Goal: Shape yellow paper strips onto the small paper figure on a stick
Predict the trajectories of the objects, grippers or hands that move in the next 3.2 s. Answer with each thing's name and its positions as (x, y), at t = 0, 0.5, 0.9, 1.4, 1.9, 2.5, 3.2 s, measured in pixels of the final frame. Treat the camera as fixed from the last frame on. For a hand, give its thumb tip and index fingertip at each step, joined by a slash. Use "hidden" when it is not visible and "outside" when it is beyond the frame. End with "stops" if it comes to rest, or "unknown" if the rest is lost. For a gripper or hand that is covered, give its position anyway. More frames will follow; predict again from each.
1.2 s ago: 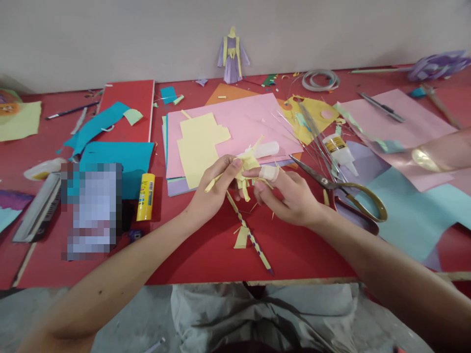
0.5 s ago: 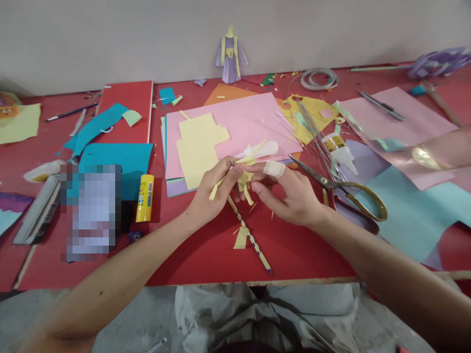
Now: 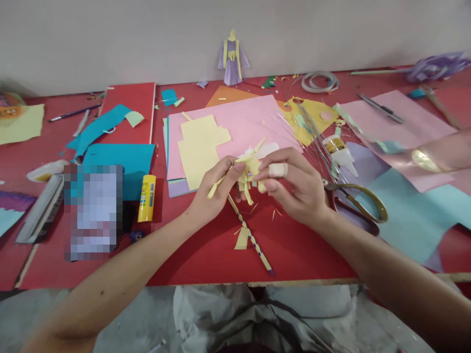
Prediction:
left hand: (246, 164)/(246, 178) (245, 164)/(245, 177) (246, 163)/(249, 176) (249, 166)/(256, 171) (247, 164)/(250, 172) (255, 182)/(254, 173) (255, 185)/(257, 172)
right hand: (265, 182)/(258, 182) (254, 180)/(255, 162) (255, 178)/(255, 160) (252, 185)/(248, 169) (252, 183)/(248, 174) (257, 185)/(250, 180) (257, 187)/(253, 182)

